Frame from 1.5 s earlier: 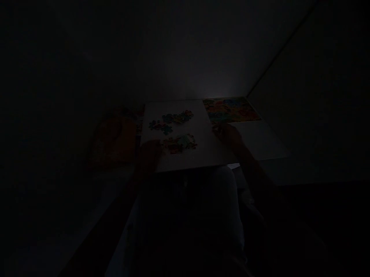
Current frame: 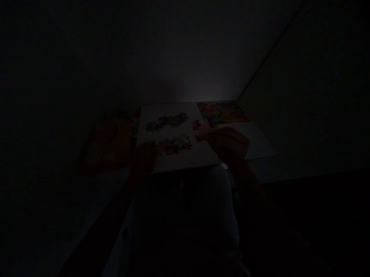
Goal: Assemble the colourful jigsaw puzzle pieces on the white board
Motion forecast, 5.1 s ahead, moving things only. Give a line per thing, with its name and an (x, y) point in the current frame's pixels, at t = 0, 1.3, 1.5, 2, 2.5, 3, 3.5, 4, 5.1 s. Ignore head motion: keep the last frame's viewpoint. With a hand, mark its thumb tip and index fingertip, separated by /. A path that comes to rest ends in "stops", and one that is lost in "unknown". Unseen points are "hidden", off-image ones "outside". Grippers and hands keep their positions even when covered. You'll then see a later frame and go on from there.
orange and pink jigsaw piece: (202, 130) (201, 137) (202, 134) (229, 135) stops
pale green jigsaw piece: (182, 142) (182, 142) (182, 142) (182, 142) (183, 139) (197, 135) hidden hidden hidden
left hand: (155, 148)/(154, 142) (155, 147)/(153, 143) (155, 148)/(153, 142) (155, 148)/(153, 142) (168, 150)/(161, 137) (174, 140)/(173, 136) (166, 149)/(163, 141) (180, 140)/(175, 130) (189, 141)/(186, 128)
right hand: (205, 139)/(202, 140) (211, 139)/(208, 137) (205, 145)/(207, 137) (198, 145)/(197, 136) (182, 145)/(185, 135) (196, 139)/(199, 133) (178, 147)/(180, 135) (197, 140)/(202, 130) (206, 136)/(210, 131)

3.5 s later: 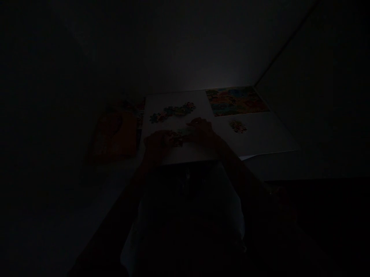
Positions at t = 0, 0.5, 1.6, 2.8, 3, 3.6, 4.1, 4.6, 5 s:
red and white striped jigsaw piece: hidden hidden (205, 129) (205, 129) (205, 129) (203, 129) (222, 118) (220, 119) (217, 120)
left hand: (171, 141)/(168, 132) (185, 132)/(180, 121) (195, 133)/(193, 119) (200, 136)/(199, 115) (190, 145)/(187, 128) (185, 138)/(181, 123) (205, 132)/(200, 121) (196, 128)/(192, 117) (186, 128)/(185, 112)
right hand: (184, 139)/(186, 127) (204, 132)/(210, 121) (214, 128)/(219, 123) (218, 126)/(220, 123) (218, 126)/(220, 123) (201, 132)/(207, 126) (221, 122)/(226, 116) (219, 123)/(223, 117) (216, 124)/(221, 116)

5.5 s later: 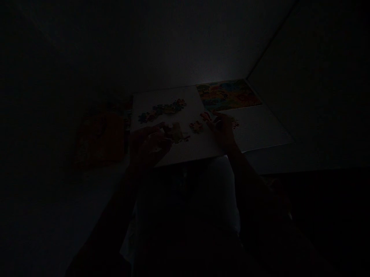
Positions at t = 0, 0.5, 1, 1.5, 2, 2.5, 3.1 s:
left hand: (168, 144)/(161, 134) (162, 145)/(150, 133) (173, 140)/(170, 124) (200, 127)/(194, 123) (196, 132)/(190, 122) (186, 137)/(185, 121) (198, 134)/(196, 121)

